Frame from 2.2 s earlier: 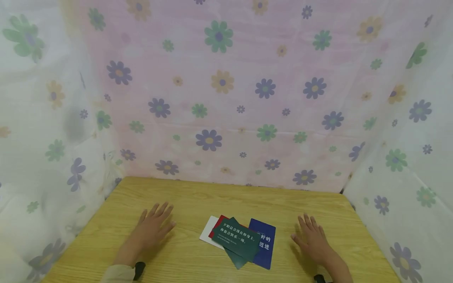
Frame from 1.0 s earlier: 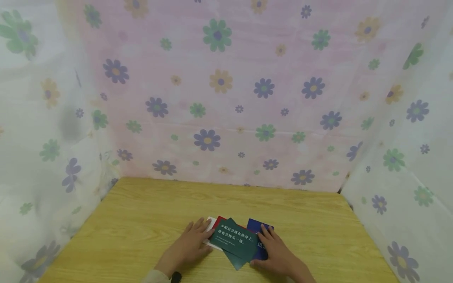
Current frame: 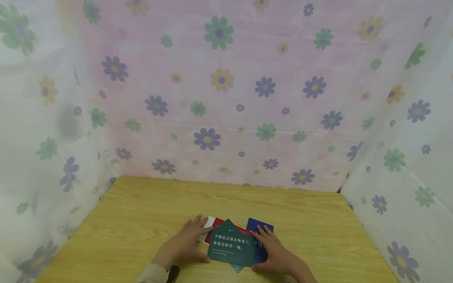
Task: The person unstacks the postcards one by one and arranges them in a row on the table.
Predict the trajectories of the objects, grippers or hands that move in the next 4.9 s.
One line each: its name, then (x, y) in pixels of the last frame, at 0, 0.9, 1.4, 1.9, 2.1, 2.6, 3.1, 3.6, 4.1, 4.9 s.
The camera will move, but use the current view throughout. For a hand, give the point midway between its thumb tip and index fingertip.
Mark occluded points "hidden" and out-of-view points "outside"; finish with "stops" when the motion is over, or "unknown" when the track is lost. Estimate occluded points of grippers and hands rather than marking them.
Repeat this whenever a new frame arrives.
green postcard with two lines of text: (231, 248) (232, 243) (230, 232) (230, 222) (231, 219) (230, 212) (230, 203) (230, 199) stops
left hand: (209, 244) (209, 239) (206, 230) (207, 221) (208, 217) (207, 209) (208, 202) (209, 198) stops
right hand: (246, 249) (247, 245) (246, 233) (246, 224) (246, 221) (245, 212) (242, 204) (242, 200) stops

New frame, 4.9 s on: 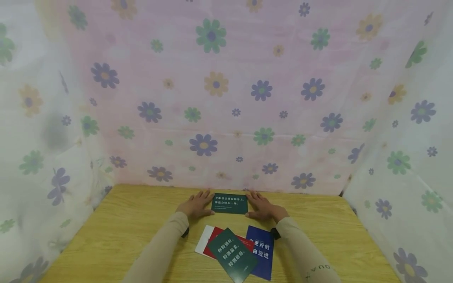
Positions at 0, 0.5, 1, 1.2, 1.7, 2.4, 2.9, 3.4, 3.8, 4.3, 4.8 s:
green postcard with three lines of text: (233, 255) (233, 255) (233, 255) (233, 265) (232, 267) (234, 280) (232, 280) (229, 280) (230, 276) (229, 272) (229, 268)
red postcard: (213, 237) (213, 237) (213, 237) (213, 237) (213, 237) (228, 267) (226, 270) (212, 266) stops
left hand: (209, 204) (210, 204) (206, 215) (211, 228) (212, 249) (208, 267) (209, 262) (208, 263) (207, 262) (205, 261) (206, 257)
right hand: (242, 204) (241, 205) (240, 227) (236, 239) (238, 265) (251, 273) (249, 274) (248, 271) (246, 267) (246, 265) (248, 261)

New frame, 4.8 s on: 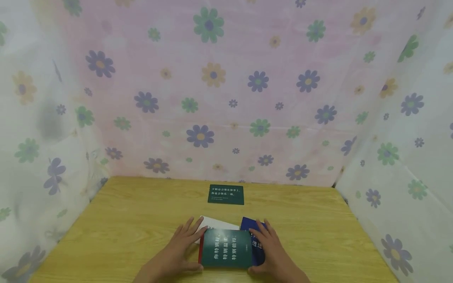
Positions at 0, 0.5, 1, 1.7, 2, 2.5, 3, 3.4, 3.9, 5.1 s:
green postcard with three lines of text: (227, 248) (230, 244) (234, 236) (239, 229) (246, 222) (252, 211) (259, 198) stops
left hand: (203, 246) (205, 242) (210, 235) (217, 227) (222, 220) (230, 209) (238, 197) (242, 195) (242, 196) (232, 213)
right hand: (243, 249) (247, 244) (251, 238) (256, 230) (260, 223) (266, 212) (271, 199) (272, 198) (271, 199) (264, 210)

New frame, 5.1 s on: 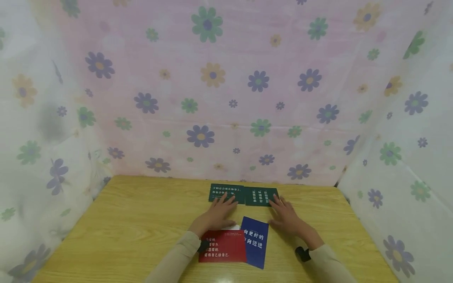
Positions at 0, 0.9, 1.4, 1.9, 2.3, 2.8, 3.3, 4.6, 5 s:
left hand: (233, 213) (212, 239) (201, 240) (201, 244) (202, 246) (202, 247) (201, 246) (196, 243) (192, 242)
right hand: (265, 210) (244, 236) (237, 244) (235, 247) (236, 248) (237, 247) (238, 247) (238, 241) (235, 239)

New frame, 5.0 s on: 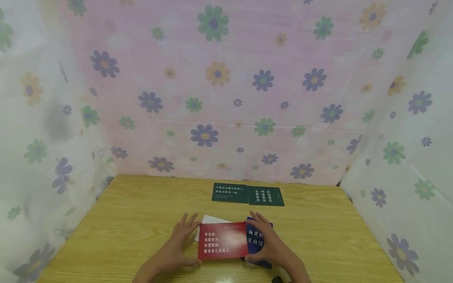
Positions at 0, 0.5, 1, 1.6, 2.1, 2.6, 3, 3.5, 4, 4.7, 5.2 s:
red postcard: (223, 241) (218, 239) (213, 233) (205, 220) (199, 205) (196, 199) (195, 193) stops
left hand: (197, 241) (192, 238) (188, 233) (180, 221) (174, 208) (172, 201) (172, 194) (172, 193) (173, 190) (171, 190) (181, 194)
right hand: (240, 238) (234, 236) (230, 230) (221, 217) (214, 204) (210, 197) (208, 191) (206, 190) (207, 190) (207, 191) (214, 194)

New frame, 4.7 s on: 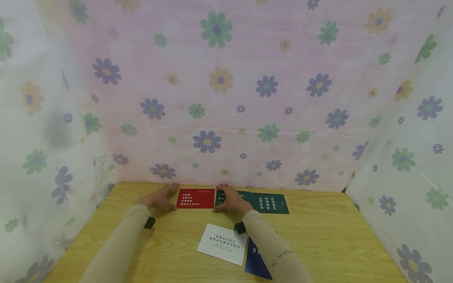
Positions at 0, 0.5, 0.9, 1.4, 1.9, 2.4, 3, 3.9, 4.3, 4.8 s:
white postcard: (222, 244) (222, 244) (222, 244) (237, 260) (236, 274) (234, 276) (232, 276) (237, 271) (241, 267) (250, 267)
left hand: (173, 197) (183, 201) (199, 229) (205, 243) (201, 253) (200, 249) (200, 253) (199, 250) (200, 245) (205, 243)
right hand: (210, 198) (217, 201) (225, 219) (237, 244) (234, 254) (240, 256) (236, 258) (239, 251) (243, 247) (248, 244)

